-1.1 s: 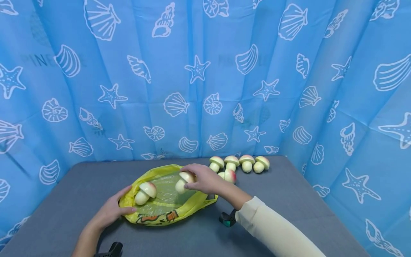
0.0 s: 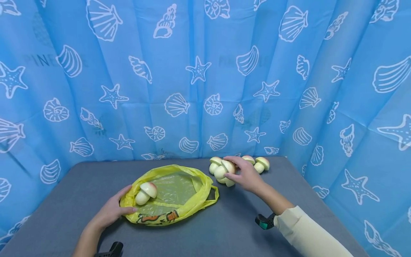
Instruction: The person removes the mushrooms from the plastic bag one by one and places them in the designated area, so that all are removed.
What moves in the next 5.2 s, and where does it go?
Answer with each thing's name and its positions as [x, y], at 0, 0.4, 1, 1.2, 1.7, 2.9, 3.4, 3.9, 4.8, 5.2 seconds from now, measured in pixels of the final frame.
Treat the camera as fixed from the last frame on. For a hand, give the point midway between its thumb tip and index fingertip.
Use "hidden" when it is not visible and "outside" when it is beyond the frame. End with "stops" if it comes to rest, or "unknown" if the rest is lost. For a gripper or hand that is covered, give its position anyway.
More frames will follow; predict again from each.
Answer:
cream toy mushroom with reddish cap: [225, 170] [235, 170] [249, 178] [249, 179] [247, 181] [244, 178] stops
right hand: [227, 167] [239, 168] [252, 175] [252, 176] [250, 177] [249, 174] [249, 173] [251, 171] [244, 164] [230, 163]

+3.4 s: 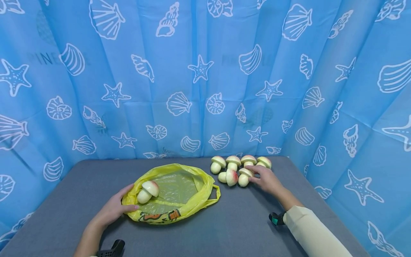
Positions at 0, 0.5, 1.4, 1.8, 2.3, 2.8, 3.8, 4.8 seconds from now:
right hand: [251, 173] [252, 171] [246, 163] [232, 163] [215, 164] [198, 161] [170, 158] [150, 177]

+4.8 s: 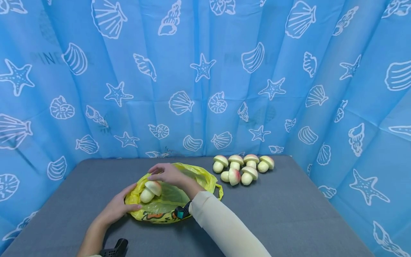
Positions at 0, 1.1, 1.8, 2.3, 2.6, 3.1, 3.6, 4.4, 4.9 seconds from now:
cream toy mushroom with reddish cap: [151, 191] [154, 191] [169, 186] [183, 182] [197, 180] [220, 182] [246, 188] [265, 191] [272, 183]
right hand: [152, 176] [154, 189] [169, 183] [184, 179] [198, 178] [221, 179] [247, 184] [267, 187] [275, 180]

